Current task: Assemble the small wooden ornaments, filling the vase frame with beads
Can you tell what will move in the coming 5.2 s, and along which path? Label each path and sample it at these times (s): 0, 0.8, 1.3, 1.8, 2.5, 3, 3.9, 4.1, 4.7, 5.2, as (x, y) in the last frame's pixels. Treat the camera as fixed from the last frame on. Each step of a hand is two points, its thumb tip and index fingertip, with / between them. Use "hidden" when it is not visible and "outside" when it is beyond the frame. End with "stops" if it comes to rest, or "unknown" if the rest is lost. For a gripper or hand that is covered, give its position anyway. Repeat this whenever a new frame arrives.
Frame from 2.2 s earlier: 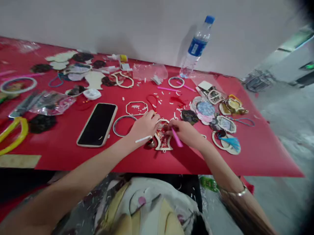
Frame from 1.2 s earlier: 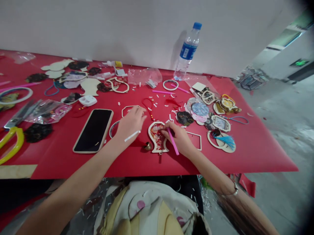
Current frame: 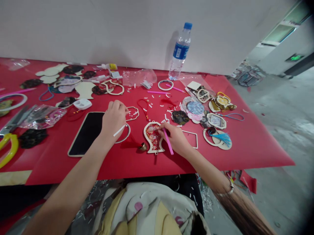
thin white strip: (120, 130) (135, 151) (133, 151) stops
left hand: (128, 111)/(129, 113) (158, 136)/(156, 137) (157, 136)/(156, 138) (156, 136)/(156, 138) (154, 136)/(156, 138) (155, 137)/(156, 138) stops

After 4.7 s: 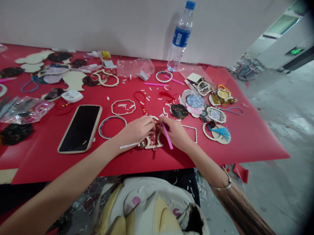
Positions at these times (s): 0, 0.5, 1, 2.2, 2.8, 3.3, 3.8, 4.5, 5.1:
pink pen-shaped tool: (167, 136) (167, 136) (167, 136) (166, 136) (163, 137) (163, 137) (163, 137) (164, 138) (173, 129)
thin white strip: (130, 146) (129, 145) (121, 144) (114, 125) (113, 122) (113, 122) (114, 122) (116, 122) (132, 143)
left hand: (155, 132)/(154, 132) (155, 132)/(154, 133) (153, 136)/(154, 136) (122, 105)/(123, 102) (117, 105)/(122, 105) (120, 104)/(122, 107) (123, 104)/(123, 108) (121, 103)/(122, 104) (156, 126)/(155, 128)
right hand: (159, 127)/(157, 127) (160, 127)/(157, 127) (160, 127)/(157, 127) (151, 130)/(155, 128) (155, 129)/(154, 127) (156, 129)/(154, 127) (156, 129)/(154, 127) (156, 129)/(154, 127) (161, 119)/(160, 123)

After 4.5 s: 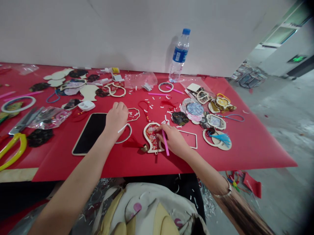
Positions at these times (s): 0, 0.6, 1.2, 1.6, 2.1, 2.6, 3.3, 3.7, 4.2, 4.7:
pink pen-shaped tool: (166, 143) (175, 135) (174, 136) (174, 136) (174, 137) (172, 137) (171, 147) (171, 146) (171, 143) (172, 139)
thin white strip: (123, 128) (136, 147) (137, 149) (137, 149) (137, 144) (133, 138) (133, 140) stops
left hand: (127, 111)/(129, 112) (158, 132)/(158, 134) (158, 136)/(157, 137) (158, 136)/(157, 137) (157, 135)/(158, 134) (155, 133)/(157, 132) stops
right hand: (158, 135)/(157, 133) (163, 125)/(162, 129) (161, 127)/(161, 131) (161, 127)/(160, 131) (161, 127)/(160, 131) (161, 129)/(159, 131) (156, 136)/(156, 138) (158, 136)/(157, 137) (158, 136)/(158, 138) (160, 136)/(161, 132)

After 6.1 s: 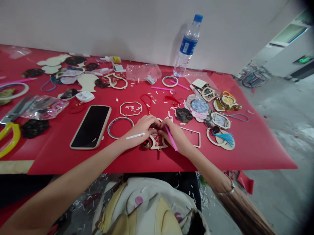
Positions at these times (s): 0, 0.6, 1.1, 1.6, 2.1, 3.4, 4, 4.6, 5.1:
vase-shaped wooden ornament: (158, 136) (157, 134) (157, 134) (157, 134) (157, 134) (156, 131) (156, 130) stops
pink pen-shaped tool: (171, 137) (179, 130) (193, 127) (190, 127) (161, 147) (169, 132) (179, 129) (182, 130) (184, 134)
thin white strip: (135, 136) (134, 136) (134, 135) (136, 136) (137, 138) (159, 115) (171, 112) (170, 113) (164, 120)
left hand: (158, 129)/(160, 128) (156, 127)/(161, 123) (147, 116)/(151, 117) (153, 121)/(149, 124) (150, 120)/(151, 119) (148, 112)/(147, 109) (154, 111)/(153, 104) (159, 122)/(159, 117) (159, 124)/(159, 118)
right hand: (161, 131)/(161, 129) (166, 122)/(166, 125) (181, 113)/(177, 117) (178, 115)/(176, 119) (143, 140)/(147, 133) (165, 126)/(164, 117) (164, 121)/(175, 111) (168, 120)/(175, 112) (170, 120)/(172, 119)

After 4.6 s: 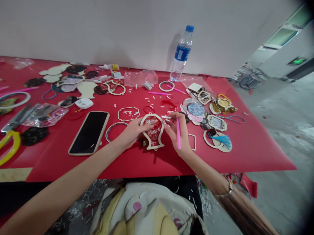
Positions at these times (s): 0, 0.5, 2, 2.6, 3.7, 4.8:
pink pen-shaped tool: (179, 134) (180, 137) (178, 140) (177, 141) (170, 167) (172, 142)
thin white strip: (166, 117) (161, 124) (162, 126) (162, 126) hidden hidden
right hand: (165, 124)/(171, 116) (166, 124)/(169, 123) (165, 126)/(169, 126) (165, 126)/(168, 126) (150, 152)/(149, 158) (161, 129)/(160, 128)

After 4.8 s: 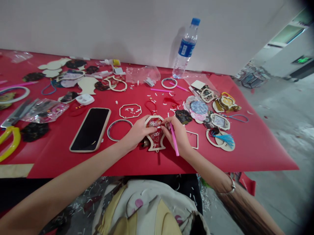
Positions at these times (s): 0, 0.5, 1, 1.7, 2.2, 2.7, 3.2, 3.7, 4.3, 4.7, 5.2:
pink pen-shaped tool: (175, 140) (171, 144) (171, 145) stops
right hand: (163, 127)/(163, 125) (162, 127)/(158, 128) stops

